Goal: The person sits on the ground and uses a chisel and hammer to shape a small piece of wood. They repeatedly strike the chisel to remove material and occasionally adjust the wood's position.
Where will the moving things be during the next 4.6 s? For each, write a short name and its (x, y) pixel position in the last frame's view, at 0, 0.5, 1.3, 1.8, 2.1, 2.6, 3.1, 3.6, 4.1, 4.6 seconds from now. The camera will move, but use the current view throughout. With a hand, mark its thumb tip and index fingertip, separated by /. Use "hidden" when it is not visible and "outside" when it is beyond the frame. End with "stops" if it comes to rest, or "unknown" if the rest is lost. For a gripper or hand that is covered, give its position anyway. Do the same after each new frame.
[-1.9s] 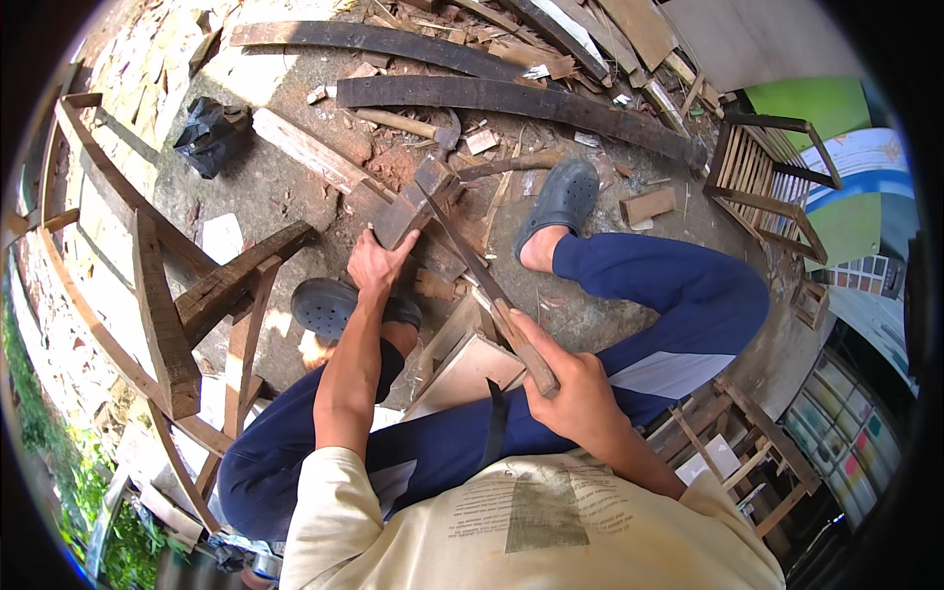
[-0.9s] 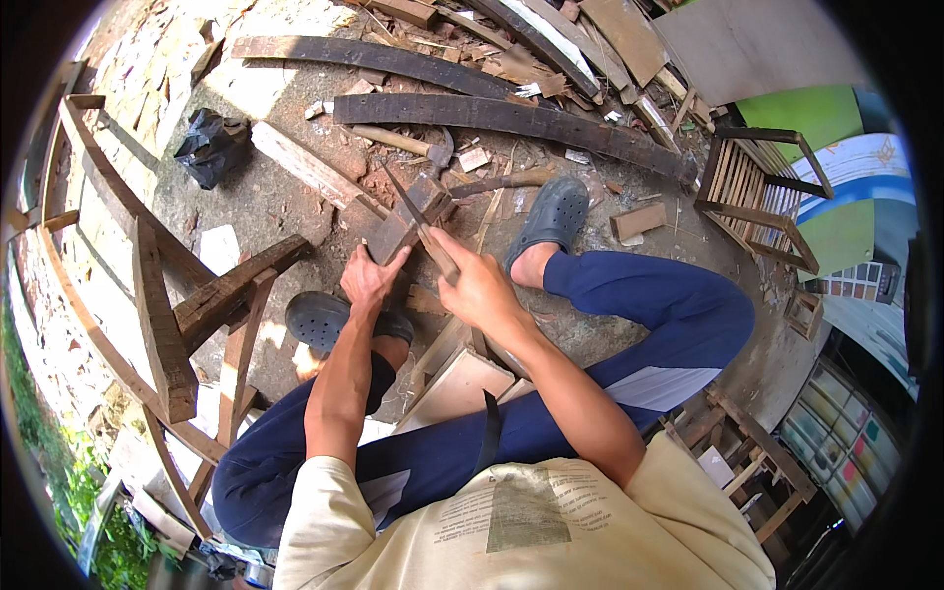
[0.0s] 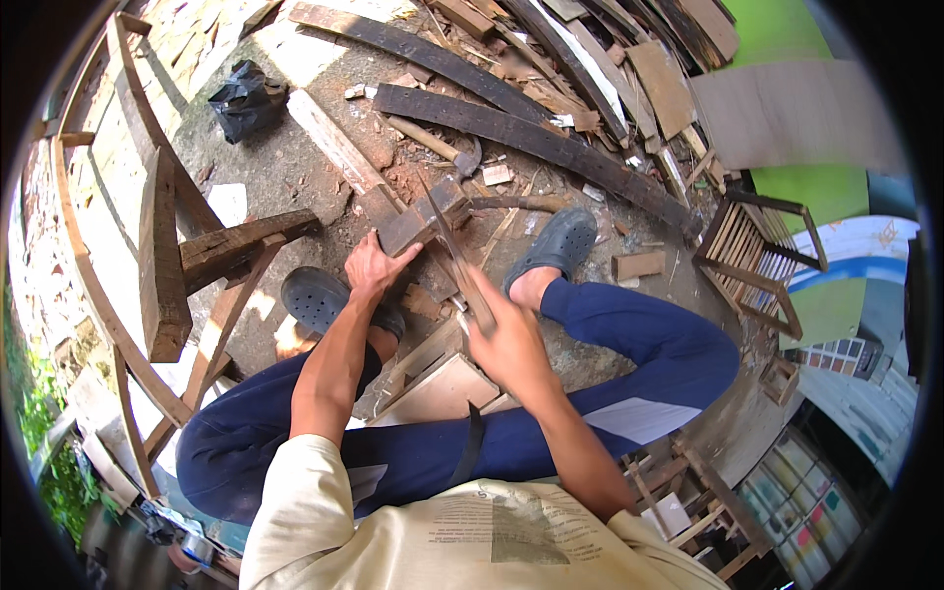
hand saw with wooden handle: (457, 257) (498, 318) (495, 317) (460, 230) (476, 286) (448, 215) (462, 264) (490, 305) (481, 285) (451, 211)
right hand: (476, 322)/(477, 259) (508, 364)/(502, 302) (507, 362)/(506, 304) (479, 314)/(480, 258) (488, 342)/(493, 283) (461, 291)/(465, 237) (480, 342)/(481, 281) (500, 376)/(509, 315) (494, 353)/(503, 291) (465, 296)/(469, 244)

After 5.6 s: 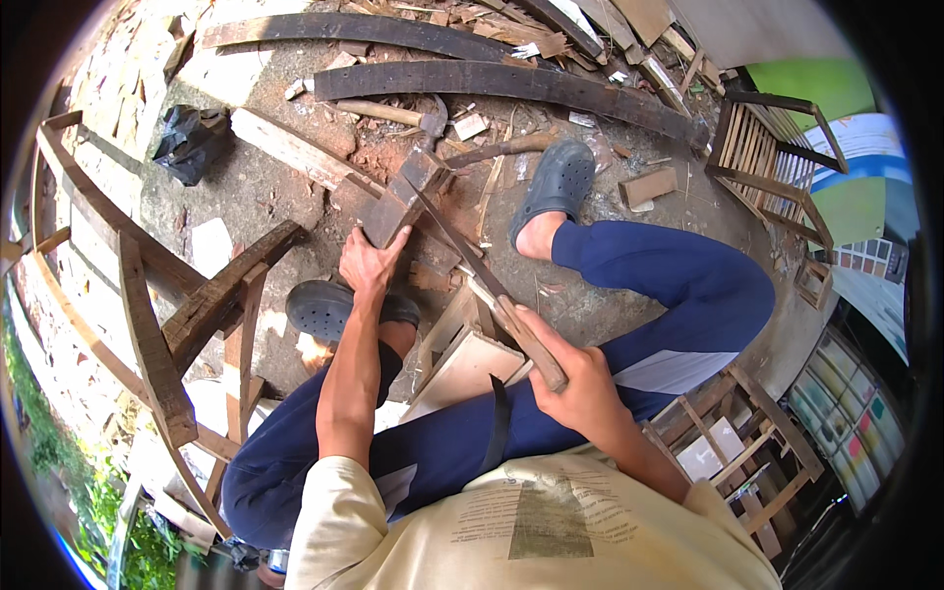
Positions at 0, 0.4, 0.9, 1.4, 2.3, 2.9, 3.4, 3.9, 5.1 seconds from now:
hand saw with wooden handle: (485, 279) (487, 271) (462, 243) (428, 191) (490, 288) (430, 197) (437, 224) (590, 322) (575, 274)
curved brown wooden workpiece: (395, 204) (397, 191) (400, 195) (405, 190) (397, 193) (406, 190) (393, 186) (391, 187) (377, 210)
left hand: (408, 235)/(360, 239) (407, 224)/(359, 225) (412, 221)/(364, 223) (414, 221)/(365, 220) (409, 220)/(356, 219) (417, 216)/(367, 217) (404, 206)/(363, 214) (382, 196)/(345, 198) (450, 212)/(430, 184)
right hand: (521, 344)/(503, 288) (520, 351)/(512, 285) (500, 313)/(488, 249) (457, 252)/(450, 196) (530, 366)/(524, 306) (465, 257)/(456, 199) (470, 291)/(458, 230) (607, 389)/(615, 337) (611, 356)/(622, 307)

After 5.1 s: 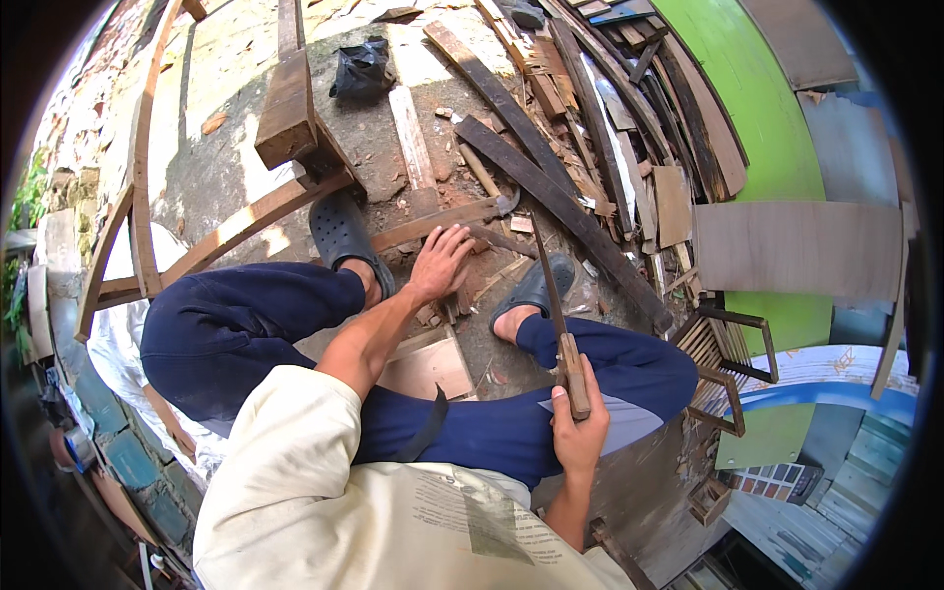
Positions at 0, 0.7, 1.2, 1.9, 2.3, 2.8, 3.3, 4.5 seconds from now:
hand saw with wooden handle: (559, 319) (544, 303) (488, 297) (459, 236) (458, 219) (455, 226) (483, 287) (580, 323)
curved brown wooden workpiece: (420, 229) (442, 226) (436, 226) (436, 226) (434, 223) (430, 225) (436, 224) (414, 222)
left hand: (466, 267)/(469, 238) (438, 247)/(415, 229) (436, 248)/(404, 224) (438, 241)/(399, 229) (433, 241)/(395, 226) (429, 245)/(394, 232) (431, 240)/(395, 229) (431, 268)/(432, 242)
right hand: (559, 390)/(578, 360) (550, 376)/(569, 346) (501, 366)/(519, 326) (451, 270)/(468, 243) (445, 255)/(464, 234) (438, 257)/(458, 245) (466, 348)/(494, 312) (580, 383)/(597, 349)

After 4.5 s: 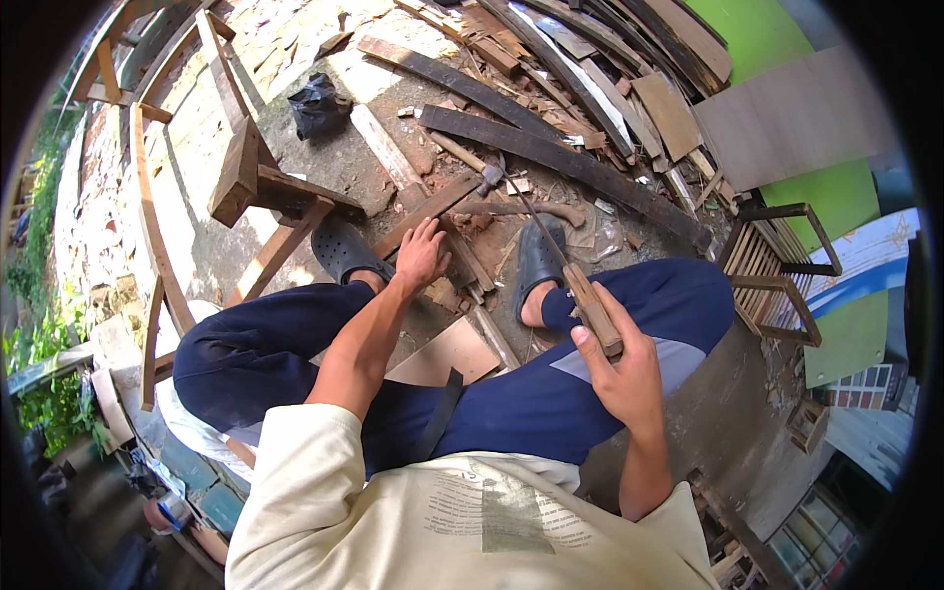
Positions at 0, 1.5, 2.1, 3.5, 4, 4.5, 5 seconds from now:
hand saw with wooden handle: (563, 263) (514, 192) (511, 183) (553, 204) (541, 203) stops
curved brown wooden workpiece: (417, 220) (390, 251) (398, 252) (428, 258) (427, 268) stops
left hand: (447, 257)/(441, 232) (382, 252)/(397, 264) (367, 251)/(391, 256) (439, 274)/(416, 248) (448, 275)/(433, 236) (483, 306)/(477, 299) (443, 275)/(420, 257)
right hand: (579, 329)/(597, 287) (509, 185)/(519, 173) (517, 212)/(537, 193) (549, 233)/(575, 212) (537, 232)/(561, 209) stops

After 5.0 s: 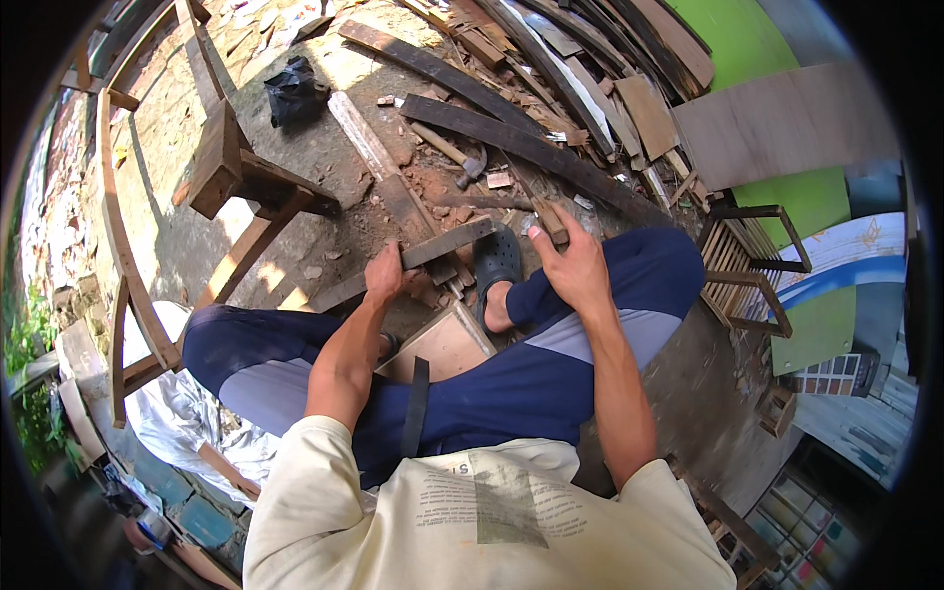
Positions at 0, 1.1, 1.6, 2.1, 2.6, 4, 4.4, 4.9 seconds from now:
hand saw with wooden handle: (534, 199) (469, 172) (460, 164) (532, 232) (524, 234) (440, 233) (431, 236) (426, 228)
curved brown wooden workpiece: (401, 261) (380, 244) (373, 239) (377, 232) (366, 238) (391, 214) stops
left hand: (420, 270)/(396, 251) (374, 229)/(363, 246) (377, 225)/(361, 235) (388, 256)/(365, 220) (380, 251)/(364, 220) (417, 223)/(389, 220) (417, 210)/(386, 227) (410, 230)/(390, 221)
right hand: (533, 230)/(553, 207) (503, 200)/(514, 181) (502, 173)/(506, 172) (589, 268)/(590, 267) (588, 267)/(583, 265) (454, 288)/(462, 282) (444, 294)/(456, 255) (438, 275)/(442, 244)

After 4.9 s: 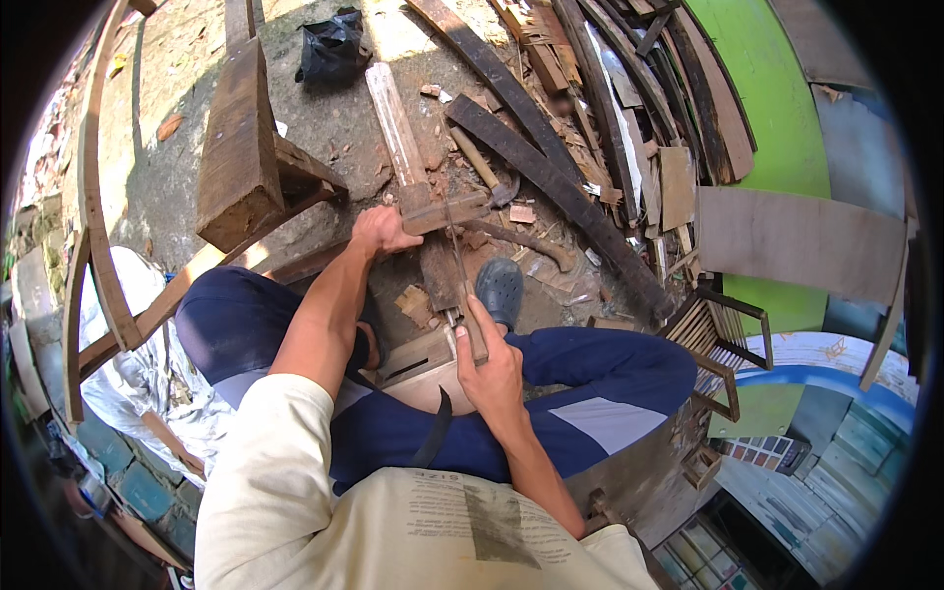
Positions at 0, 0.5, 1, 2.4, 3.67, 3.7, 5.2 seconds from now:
hand saw with wooden handle: (462, 276) (457, 266) (467, 294) (461, 256) (457, 254) (455, 234) (487, 306)
right hand: (464, 331)/(474, 298) (456, 330)/(466, 295) (467, 339)/(479, 306) (476, 312)/(479, 273) (462, 311)/(468, 272) (456, 290)/(463, 251) (503, 384)/(514, 347)

